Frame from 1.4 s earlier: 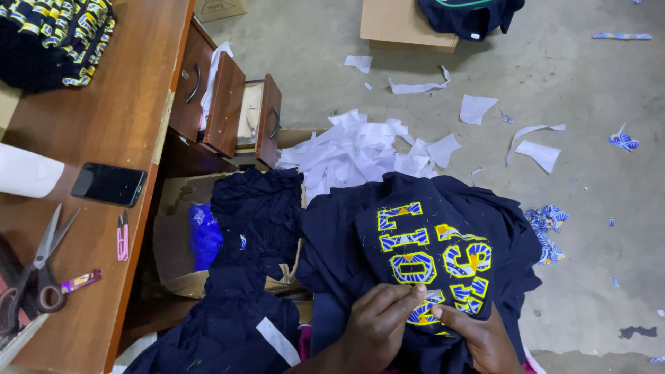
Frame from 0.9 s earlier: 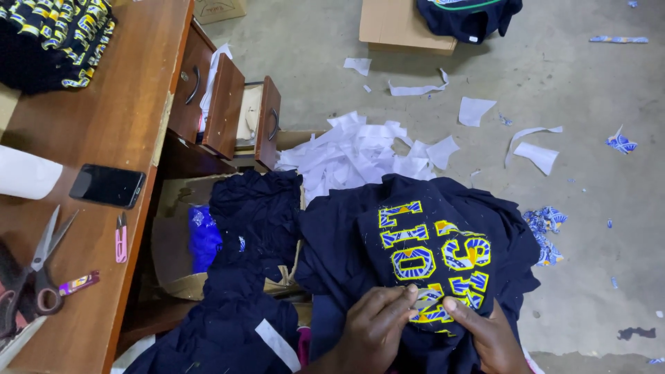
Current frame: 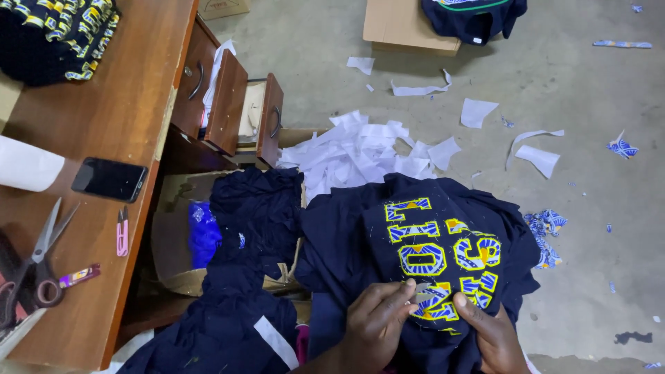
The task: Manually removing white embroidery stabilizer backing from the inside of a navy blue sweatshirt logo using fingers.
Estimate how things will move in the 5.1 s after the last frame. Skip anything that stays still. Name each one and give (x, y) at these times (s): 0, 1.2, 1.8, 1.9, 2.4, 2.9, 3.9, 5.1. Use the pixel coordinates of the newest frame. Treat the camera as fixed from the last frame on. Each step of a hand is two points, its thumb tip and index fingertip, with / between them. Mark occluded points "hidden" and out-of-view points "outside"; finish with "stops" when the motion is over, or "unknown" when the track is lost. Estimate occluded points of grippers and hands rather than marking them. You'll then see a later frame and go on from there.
small metal thread snips: (422, 290) (425, 295) (428, 282) (424, 276) (425, 278) (422, 275) (409, 286) (413, 293)
left hand: (414, 306)/(413, 284) (416, 310)/(416, 287) (415, 298)/(421, 274) (414, 290)/(417, 269) (419, 294)/(420, 271) (415, 287)/(416, 266) (403, 301)/(402, 276) (406, 306)/(408, 285)
right hand: (459, 298)/(454, 271) (453, 313)/(452, 277) (447, 329)/(436, 297) (447, 308)/(442, 296) (488, 283)/(475, 280) (456, 311)/(442, 300) (459, 281)/(448, 268) (458, 294)/(456, 263)

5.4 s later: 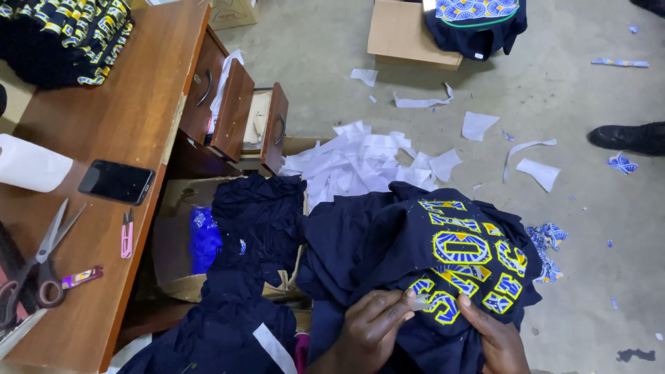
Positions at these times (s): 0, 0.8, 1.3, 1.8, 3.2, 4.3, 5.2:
navy sweatshirt with ISK LIONS lettering: (445, 265) (446, 262) (445, 263) (444, 263) (443, 265) (425, 279) (418, 277)
small metal thread snips: (418, 302) (409, 289) (416, 296) (415, 294) (418, 296) (403, 249) (423, 354)
left hand: (410, 312)/(414, 296) (399, 302)/(403, 281) (407, 304)/(411, 292) (404, 307)/(409, 290) (406, 307)/(413, 291) (396, 269)/(403, 262) (410, 356)/(436, 350)
right hand: (466, 298)/(457, 281) (467, 299)/(461, 275) (467, 305)/(457, 288) (474, 308)/(464, 279) (472, 318)/(463, 291) (430, 360)/(414, 325) (456, 293)/(452, 296)

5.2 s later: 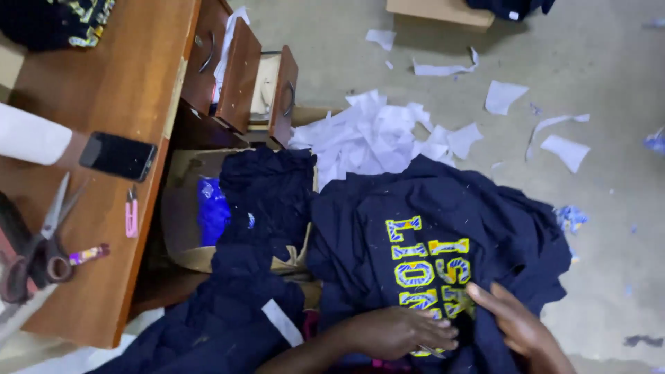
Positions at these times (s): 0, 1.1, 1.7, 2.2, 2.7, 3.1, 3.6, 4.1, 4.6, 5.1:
navy sweatshirt with ISK LIONS lettering: (436, 268) (444, 277) (450, 274) (451, 275) (446, 277) (449, 275) (451, 281) (452, 277) (447, 274) (445, 275)
small metal thread snips: (436, 348) (414, 247) (425, 251) (411, 231) (418, 266) (427, 260) (438, 253) (439, 249) (437, 240) (436, 240)
left hand: (422, 348)/(450, 345) (422, 246)/(426, 228) (439, 255)/(441, 249) (426, 245)/(432, 239) (433, 280)/(421, 286) (415, 240)/(415, 212) (427, 265)/(435, 243) (427, 259)/(439, 241) (429, 251)/(439, 227) (427, 248)/(437, 229)
right hand: (476, 289)/(470, 291) (471, 290)/(459, 265) (464, 275)/(457, 263) (468, 285)/(458, 267) (472, 279)/(460, 259) (481, 284)/(465, 259) (481, 278)/(470, 273) (478, 281)/(468, 277) (475, 301)/(469, 295) (472, 305)/(470, 299)

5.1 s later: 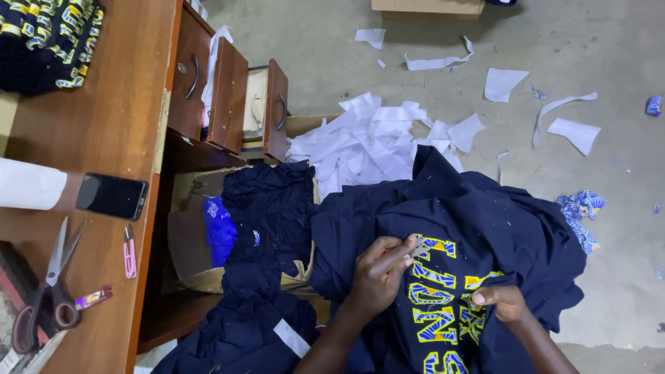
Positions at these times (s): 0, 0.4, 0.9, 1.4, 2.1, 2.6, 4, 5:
small metal thread snips: (416, 250) (429, 253) (428, 249) (428, 249) (426, 257) (449, 256) (451, 277) (454, 275)
left hand: (408, 259)/(414, 240) (417, 264)/(426, 242) (416, 259)/(430, 241) (423, 258)/(429, 236) (428, 268)/(430, 239) (446, 269)/(452, 244) (447, 290)/(453, 258) (445, 286)/(452, 271)
right hand: (480, 298)/(477, 292) (471, 283)/(461, 274) (459, 282)/(456, 275) (461, 277)/(456, 271) (472, 270)/(458, 263) (499, 265)/(489, 256) (478, 274)/(470, 257) (484, 275)/(481, 255)

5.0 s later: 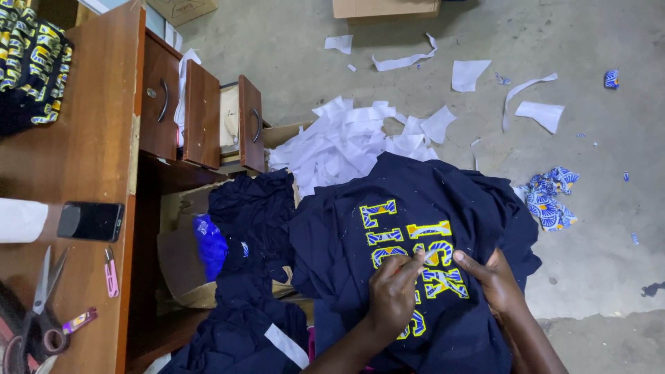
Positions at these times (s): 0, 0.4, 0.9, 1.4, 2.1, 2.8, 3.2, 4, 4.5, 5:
small metal thread snips: (426, 257) (428, 259) (425, 260) (433, 276) (435, 283) (431, 280) (439, 279) (436, 267) (436, 272) (440, 290)
left hand: (418, 268)/(423, 253) (422, 272)/(427, 252) (419, 269)/(423, 248) (429, 289)/(431, 267) (432, 301)/(433, 279) (428, 294)/(430, 270) (429, 290)/(437, 269) (427, 278)/(434, 256) (432, 285)/(433, 258) (439, 306)/(436, 277)
right hand: (457, 254)/(455, 236) (458, 260)/(452, 240) (459, 257)/(451, 244) (450, 273)/(449, 253) (448, 284)/(455, 265) (470, 275)/(459, 257) (466, 283)/(469, 298) (478, 267)/(468, 243) (484, 276)/(471, 259) (467, 273)/(485, 230)

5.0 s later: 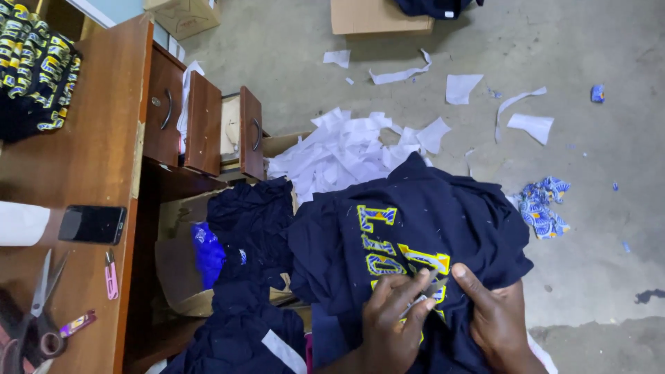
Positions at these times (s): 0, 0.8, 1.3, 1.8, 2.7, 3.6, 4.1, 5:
small metal thread snips: (431, 288) (431, 290) (432, 287) (424, 283) (422, 276) (419, 273) (428, 269) (425, 260)
left hand: (430, 303)/(428, 275) (429, 299)/(424, 283) (429, 299)/(426, 281) (422, 299)/(418, 274) (404, 286)/(419, 268) (402, 280)/(412, 267) (405, 276)/(420, 265) (414, 273)/(422, 250)
right hand: (457, 272)/(475, 231) (452, 284)/(472, 253) (450, 282)/(471, 249) (446, 283)/(473, 250) (455, 280)/(465, 252) (449, 280)/(460, 247) (459, 274)/(471, 244) (467, 263)/(466, 230)

